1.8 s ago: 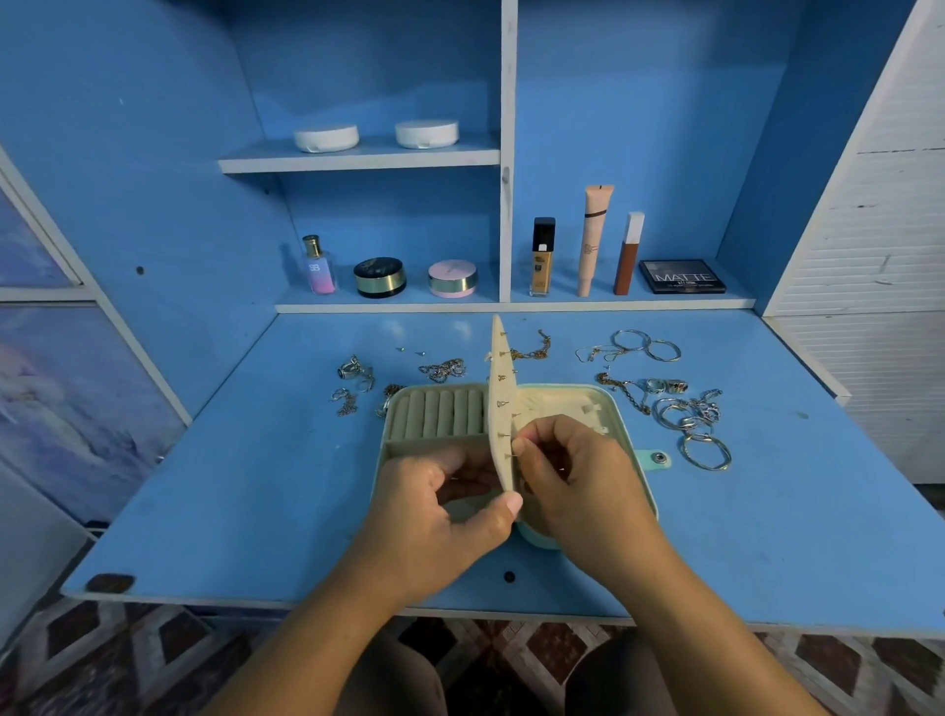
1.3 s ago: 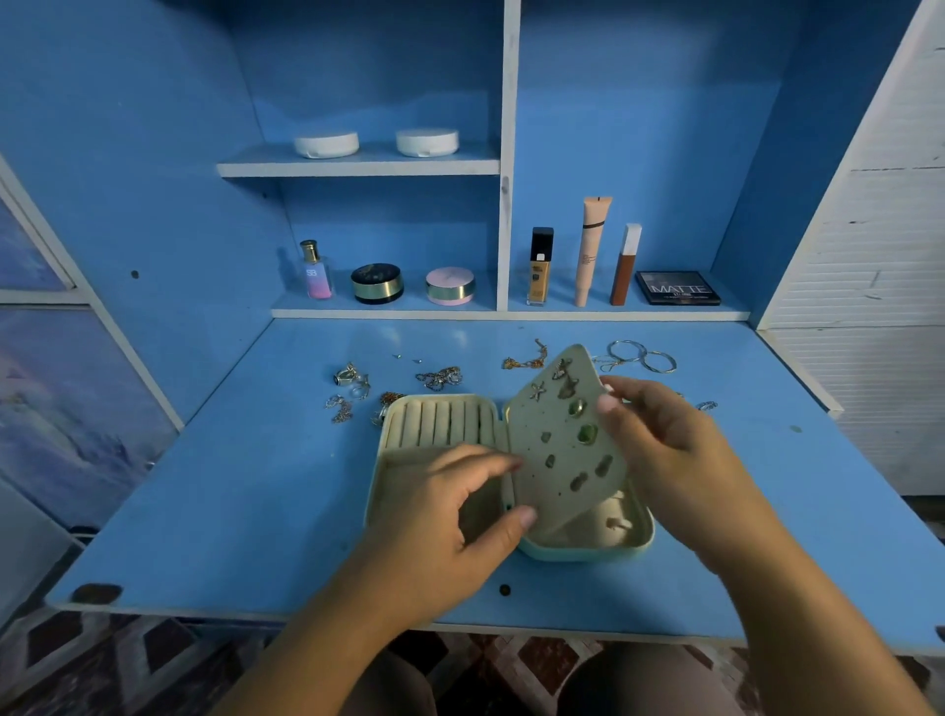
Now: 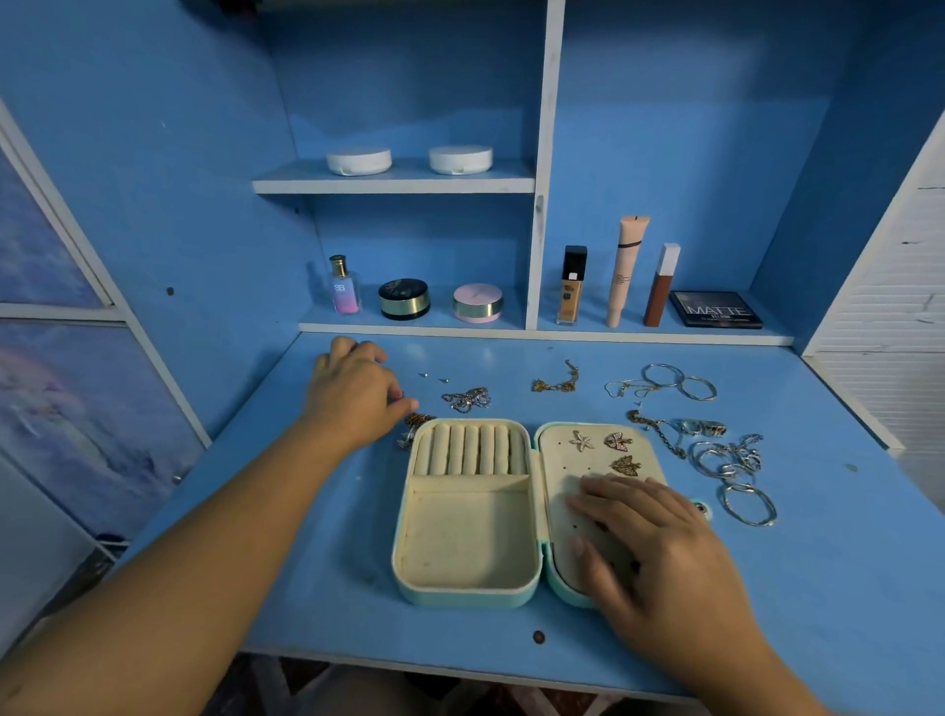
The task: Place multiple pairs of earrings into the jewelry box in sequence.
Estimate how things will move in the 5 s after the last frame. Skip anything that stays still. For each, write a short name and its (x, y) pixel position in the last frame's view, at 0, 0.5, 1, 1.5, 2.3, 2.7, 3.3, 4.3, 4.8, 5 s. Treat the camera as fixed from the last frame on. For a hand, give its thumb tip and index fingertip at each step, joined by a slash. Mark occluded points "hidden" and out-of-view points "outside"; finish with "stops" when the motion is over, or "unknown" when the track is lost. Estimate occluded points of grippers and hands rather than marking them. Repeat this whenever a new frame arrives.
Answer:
cream hinged earring panel: (602, 502) (602, 502) (606, 510) (616, 507) (614, 486) (537, 460) (528, 464) (582, 460) (578, 450) (566, 452)
silver starfish earring: hidden hidden (545, 413) (571, 425) (620, 449) hidden hidden hidden hidden hidden
left hand: (419, 395)/(400, 394) (412, 385)/(411, 386) (551, 417)/(548, 405) (586, 444)/(596, 434) (619, 474)/(597, 448) (519, 398)/(553, 436) (519, 410)/(546, 439) (618, 436)/(594, 465) (611, 483)/(597, 451) (595, 483)/(590, 453)
right hand: (579, 546)/(569, 508) (580, 545)/(569, 510) (660, 469)/(655, 459) (675, 454)/(648, 461) (665, 427)/(642, 414) (579, 456)/(542, 435) (653, 396)/(645, 395) (664, 401)/(659, 400) (672, 401)/(665, 401) (672, 402)/(668, 403)

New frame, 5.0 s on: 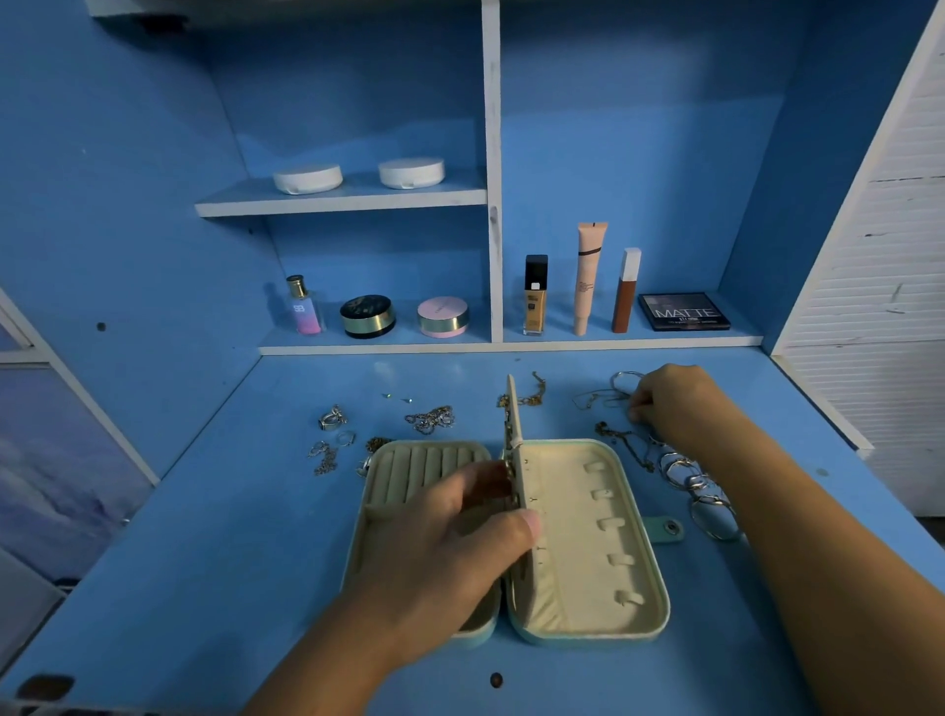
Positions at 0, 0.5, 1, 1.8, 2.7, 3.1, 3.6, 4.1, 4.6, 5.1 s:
cream hinged earring panel: (517, 480) (516, 478) (514, 484) (516, 487) (516, 486) (516, 487) (516, 486) (527, 488) (574, 520) (570, 531)
left hand: (537, 519)/(542, 479) (532, 517)/(536, 471) (525, 519)/(530, 472) (521, 519)/(536, 475) (522, 520)/(541, 475) (521, 516)/(537, 471) (521, 509)/(539, 472) (540, 519)/(550, 484) (480, 517)/(479, 475) (320, 451)/(330, 423)
right hand: (640, 412)/(637, 412) (613, 378)/(608, 383) (525, 454)/(516, 469) (524, 452)/(507, 480) (526, 460)/(520, 474) (519, 457)/(515, 466) (519, 457)/(512, 471) (524, 460)/(517, 475) (610, 487)/(584, 479) (566, 563)/(571, 519)

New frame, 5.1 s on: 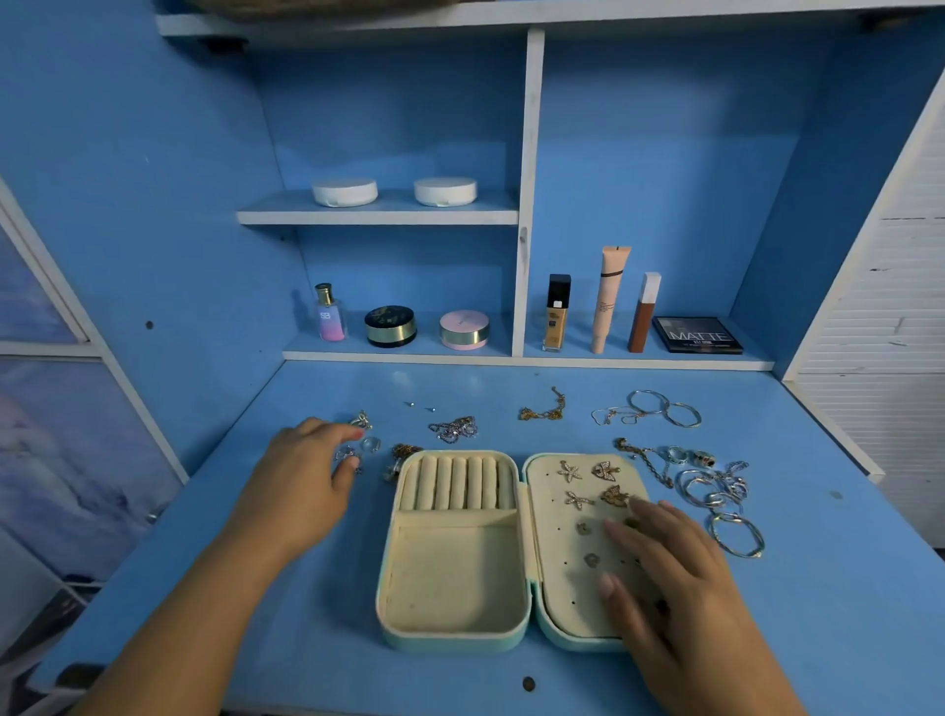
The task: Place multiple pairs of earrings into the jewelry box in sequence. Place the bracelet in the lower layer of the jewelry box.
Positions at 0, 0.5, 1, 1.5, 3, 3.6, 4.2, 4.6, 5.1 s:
gold and silver chain jewelry: (400, 456) (398, 456) (391, 443) (415, 440) (409, 429) stops
left hand: (351, 455)/(360, 428) (379, 476)/(421, 439) (397, 441)/(401, 422) (420, 421)/(415, 420) (579, 517)/(559, 456) (569, 535)/(552, 471) (574, 535)/(558, 476) stops
right hand: (599, 571)/(598, 530) (592, 578)/(584, 543) (591, 576)/(585, 542) (590, 579)/(584, 544) (597, 586)/(590, 544) (736, 507)/(703, 477) (744, 493)/(725, 490) (738, 474)/(719, 461) (705, 455)/(700, 449)

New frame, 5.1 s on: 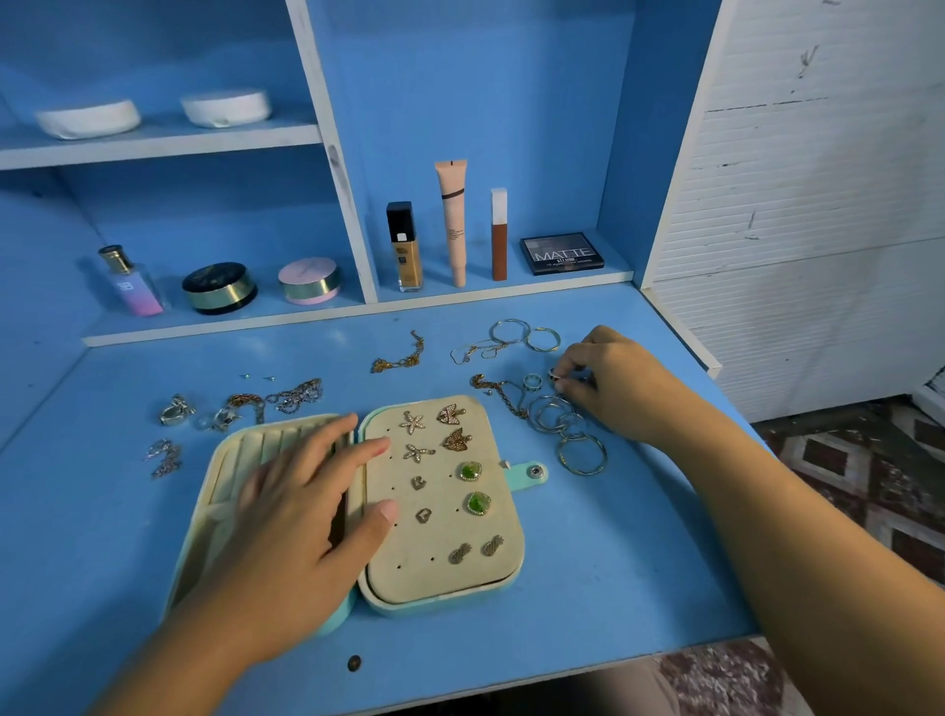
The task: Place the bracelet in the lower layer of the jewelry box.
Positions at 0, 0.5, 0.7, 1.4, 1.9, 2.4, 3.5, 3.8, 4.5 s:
tiny silver stud earring: (245, 376) (245, 376) (245, 376) (245, 376) (245, 376) (245, 376) (250, 377) (255, 377) (423, 440)
chunky silver gemstone ring: (557, 375) (535, 348) (538, 350) (549, 359) stops
left hand: (389, 503)/(393, 434) (383, 498)/(389, 430) (381, 499)/(386, 425) (391, 506)/(390, 457) (392, 568)/(394, 505) (382, 498)/(387, 428) (294, 505)/(280, 427) (288, 505)/(276, 425) (388, 504)/(389, 477)
right hand: (558, 379)/(556, 373) (530, 348)/(522, 332) (481, 367)/(478, 357) (429, 394)/(431, 399) (415, 440)/(421, 434) (422, 406)/(422, 406) (240, 368)/(266, 362) (252, 359)/(269, 358) (435, 438)/(439, 448)

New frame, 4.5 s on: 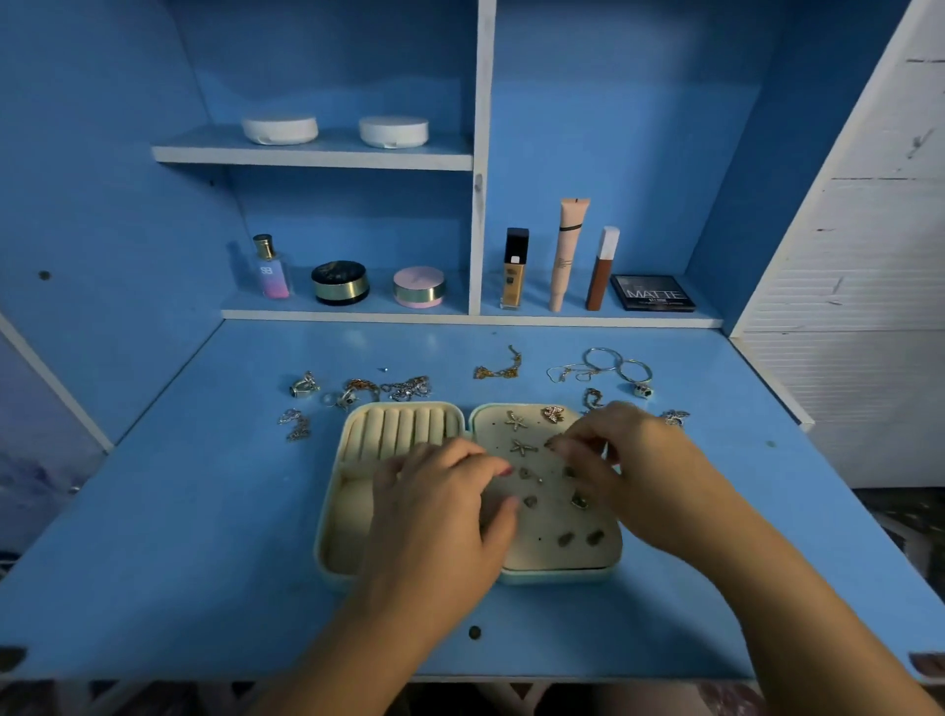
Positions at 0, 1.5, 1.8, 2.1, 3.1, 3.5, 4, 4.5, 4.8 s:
cream hinged earring panel: (545, 487) (545, 487) (545, 487) (552, 488) (554, 479) (557, 470) (539, 455) (524, 449) (511, 443)
tiny silver stud earring: (548, 444) (542, 476) (543, 478) (540, 475) (545, 459) (547, 443) hidden hidden hidden
left hand: (517, 495)/(512, 472) (545, 467)/(544, 464) (548, 472)/(543, 465) (542, 468)/(537, 465) (544, 445)/(543, 444) (543, 442)/(541, 442) (547, 447)/(539, 422) (548, 532)/(521, 428) (531, 533)/(504, 426)
right hand: (560, 444)/(560, 454) (614, 450)/(602, 462) (588, 407)/(569, 406) (586, 406)/(604, 421) (589, 384)/(574, 396) (602, 417)/(578, 390) (543, 433)/(535, 421) (599, 408)/(575, 408) (616, 399)/(599, 389)

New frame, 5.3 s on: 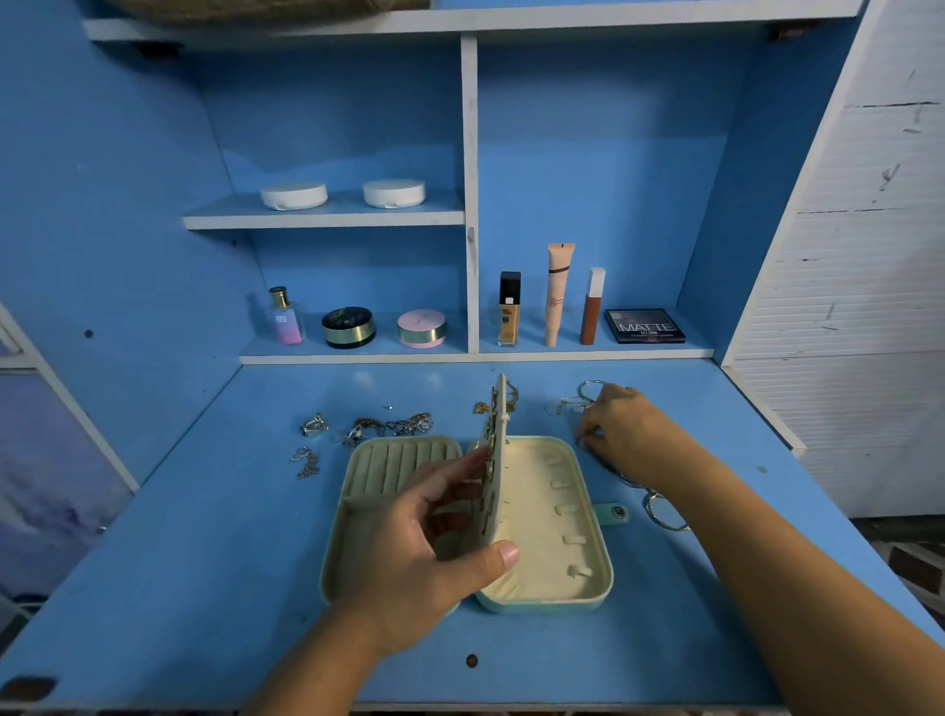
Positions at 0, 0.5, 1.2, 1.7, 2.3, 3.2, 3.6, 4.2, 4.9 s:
cream hinged earring panel: (495, 472) (491, 471) (484, 468) (487, 468) (489, 467) (493, 466) (494, 464) (536, 510) (536, 517)
left hand: (512, 557)/(489, 460) (504, 559)/(487, 464) (502, 559)/(487, 461) (504, 552)/(491, 460) (503, 553)/(492, 462) (505, 553)/(499, 464) (507, 552)/(501, 462) (482, 491)/(471, 444) (390, 407)/(396, 395)
right hand: (580, 431)/(575, 433) (567, 440)/(562, 451) (497, 455)/(490, 466) (504, 457)/(497, 469) (498, 451)/(494, 464) (497, 449)/(490, 462) (497, 455)/(493, 462) (563, 504)/(562, 453) (560, 528)/(556, 488)

